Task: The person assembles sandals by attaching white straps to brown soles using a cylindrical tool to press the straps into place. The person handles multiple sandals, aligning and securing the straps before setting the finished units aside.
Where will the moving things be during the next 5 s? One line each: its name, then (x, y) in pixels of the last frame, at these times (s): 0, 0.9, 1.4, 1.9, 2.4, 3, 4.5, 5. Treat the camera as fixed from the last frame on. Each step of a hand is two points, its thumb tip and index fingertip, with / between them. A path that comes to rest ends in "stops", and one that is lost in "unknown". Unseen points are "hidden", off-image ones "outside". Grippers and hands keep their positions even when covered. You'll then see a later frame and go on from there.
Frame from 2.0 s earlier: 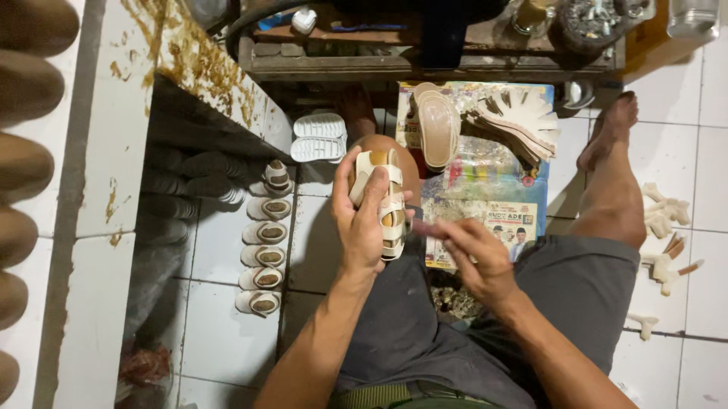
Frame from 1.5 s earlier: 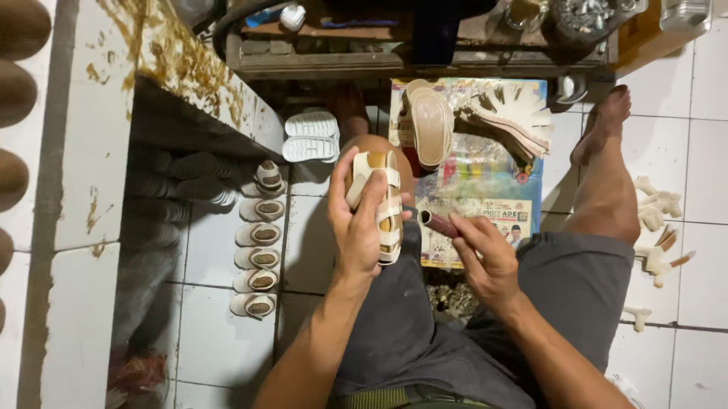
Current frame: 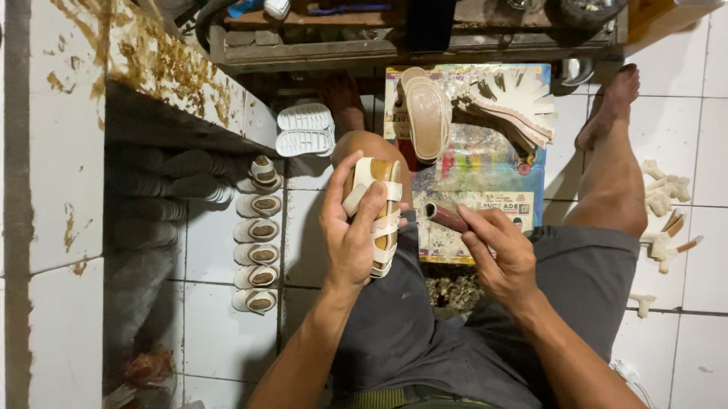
white strapped sandal on a wooden last: (375, 216) (372, 217) (380, 214) (377, 219) (423, 255) (451, 255) (239, 190) (245, 186)
maroon and white cylindrical tool: (454, 220) (433, 192) (407, 199) (408, 196) (495, 222) (509, 315) (475, 183) (474, 181)
left hand: (376, 190)/(363, 157) (370, 195)/(362, 165) (376, 186)/(365, 152) (376, 194)/(362, 161) (394, 205)/(408, 182) (385, 180)/(457, 205) (228, 158)/(211, 192) (250, 154)/(219, 196)
right hand: (462, 228)/(461, 201) (434, 205)/(430, 177) (425, 214)/(422, 187) (422, 211)/(418, 184) (465, 255)/(456, 232) (472, 277)/(490, 257) (473, 193)/(481, 173) (472, 188)/(486, 167)

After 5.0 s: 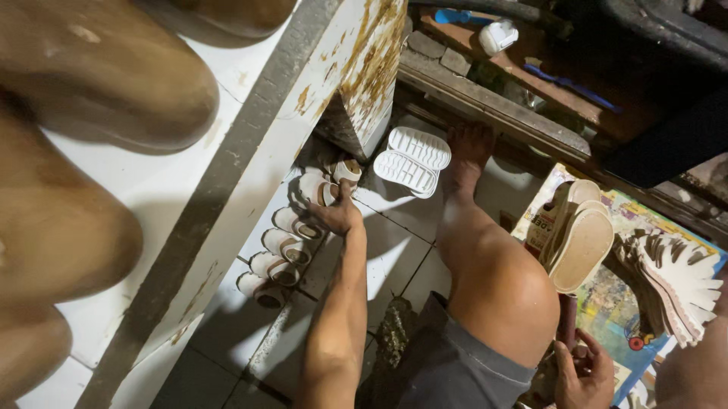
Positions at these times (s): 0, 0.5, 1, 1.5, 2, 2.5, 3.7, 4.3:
left hand: (344, 162)/(287, 186) (350, 163)/(282, 179) (371, 209)/(327, 199) (439, 315)/(421, 328) (448, 357)/(439, 346) (371, 183)/(337, 139) (383, 208)/(352, 158) (400, 214)/(377, 176)
right hand: (554, 329)/(578, 315) (553, 328)/(576, 312) (551, 331)/(575, 316) (574, 331)/(588, 318) (495, 352)/(495, 343) (584, 361)/(570, 361) (563, 360)/(555, 353) (566, 356)/(555, 345)

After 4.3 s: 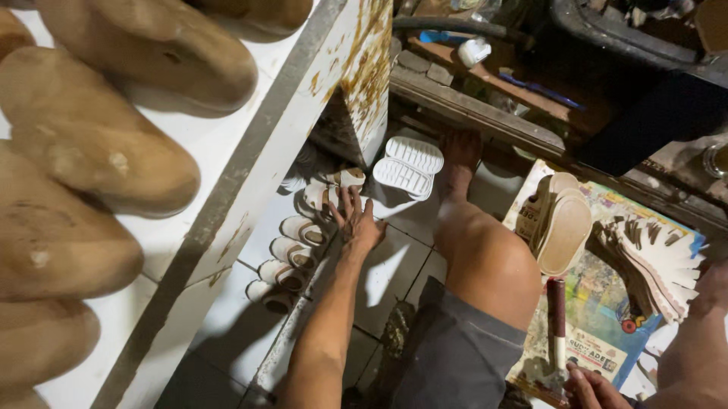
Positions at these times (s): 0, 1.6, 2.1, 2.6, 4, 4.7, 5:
white strapped sandal on a wooden last: (322, 198) (332, 212) stops
wooden shoe last: hidden outside outside (76, 301) (534, 326) stops
wooden shoe last: hidden outside outside outside (514, 314) stops
tan insole with white rim: (565, 233) (565, 233) (565, 233) (565, 233) (563, 247) (648, 243) (687, 211)
tan insole with white rim: (727, 27) (727, 27) (727, 27) (727, 27) (727, 27) outside outside
left hand: (398, 212)/(375, 178) outside outside outside (567, 246)/(584, 190) outside outside

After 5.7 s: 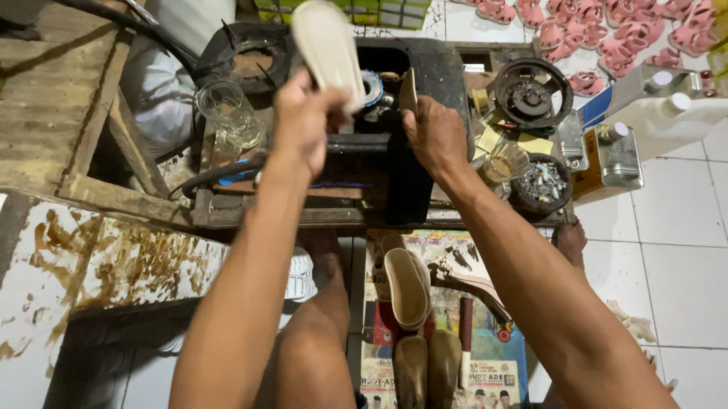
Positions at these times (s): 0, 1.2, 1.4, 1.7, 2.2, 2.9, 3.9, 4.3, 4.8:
wooden shoe last: (445, 366) (436, 394) outside outside outside outside (481, 319) (480, 313) (501, 331)
tan insole with white rim: (408, 93) (411, 110) stops
tan insole with white rim: (328, 53) (416, 359) (437, 388) outside outside (485, 376) (486, 292) (483, 289) (498, 292)
white fan-shaped strap upper: (472, 267) (472, 267) (472, 267) (472, 267) (472, 267) (472, 267) (477, 268) (501, 259) (583, 363)
left hand: (356, 74)/(338, 48) outside/(402, 372) outside/(438, 402) outside outside outside/(481, 374) (520, 360)/(482, 284) (526, 354)/(488, 278) (548, 394)/(485, 286)
right hand: (397, 99)/(404, 99) outside outside outside outside (479, 303)/(490, 288) (492, 294)/(491, 275) (528, 262)/(518, 258) outside/(570, 377)

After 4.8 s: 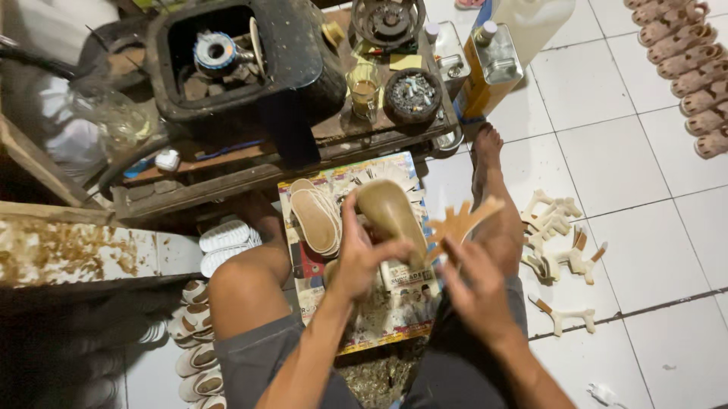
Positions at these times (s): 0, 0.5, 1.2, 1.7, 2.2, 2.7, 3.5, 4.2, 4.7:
wooden shoe last: (391, 220) (419, 302) outside outside (373, 346) outside outside outside outside
tan insole with white rim: (373, 187) (402, 256) (472, 402) (475, 395) hidden hidden hidden hidden hidden
white fan-shaped strap upper: (461, 225) (480, 286) (385, 405) (388, 394) (378, 322) (362, 391) outside outside outside
left hand: (410, 247)/(364, 187) (448, 374)/(388, 263) outside/(473, 387) outside/(468, 380) (394, 378)/(369, 313) outside/(395, 385) outside/(387, 384) outside outside
right hand: (446, 268)/(449, 238) (443, 338)/(461, 309) outside/(432, 403) (507, 406)/(438, 389) (425, 343)/(411, 324) (390, 408)/(391, 388) outside/(386, 404) outside outside

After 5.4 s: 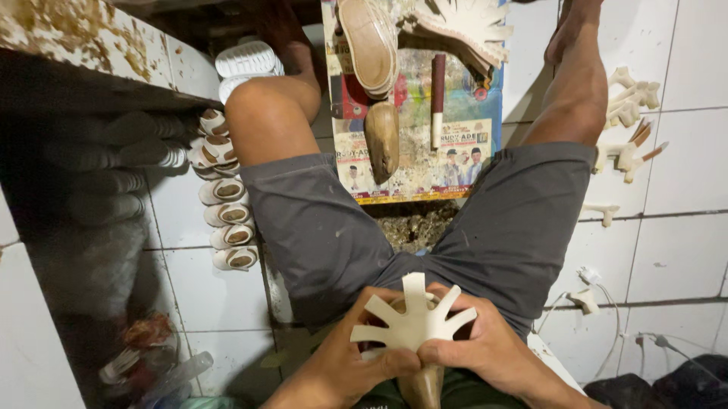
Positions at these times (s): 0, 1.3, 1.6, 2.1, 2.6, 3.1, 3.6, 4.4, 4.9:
wooden shoe last: (416, 352) (412, 356) (397, 375) (378, 381) (372, 379) (355, 387) (351, 385) (441, 373) (454, 374)
tan insole with white rim: hidden hidden (391, 310) (373, 314) (373, 315) (359, 330) (349, 348) (394, 354) (421, 359)
white fan-shaped strap upper: (413, 324) (408, 325) (382, 340) (355, 341) (352, 342) (331, 357) (330, 377) (451, 336) (479, 328)
left hand: (414, 361)/(407, 308) (410, 361)/(405, 310) (383, 374)/(373, 311) (356, 374)/(344, 304) (349, 374)/(341, 306) (326, 383)/(323, 313) (354, 371)/(346, 308) (433, 379)/(432, 314) (426, 329)/(434, 328)
right hand: (427, 350)/(412, 319) (420, 356)/(401, 312) (418, 371)/(399, 296) (409, 346)/(402, 349) (413, 346)/(402, 350) (393, 357)/(391, 357) (388, 384)/(313, 284) (466, 349)/(447, 293) (502, 340)/(468, 292)

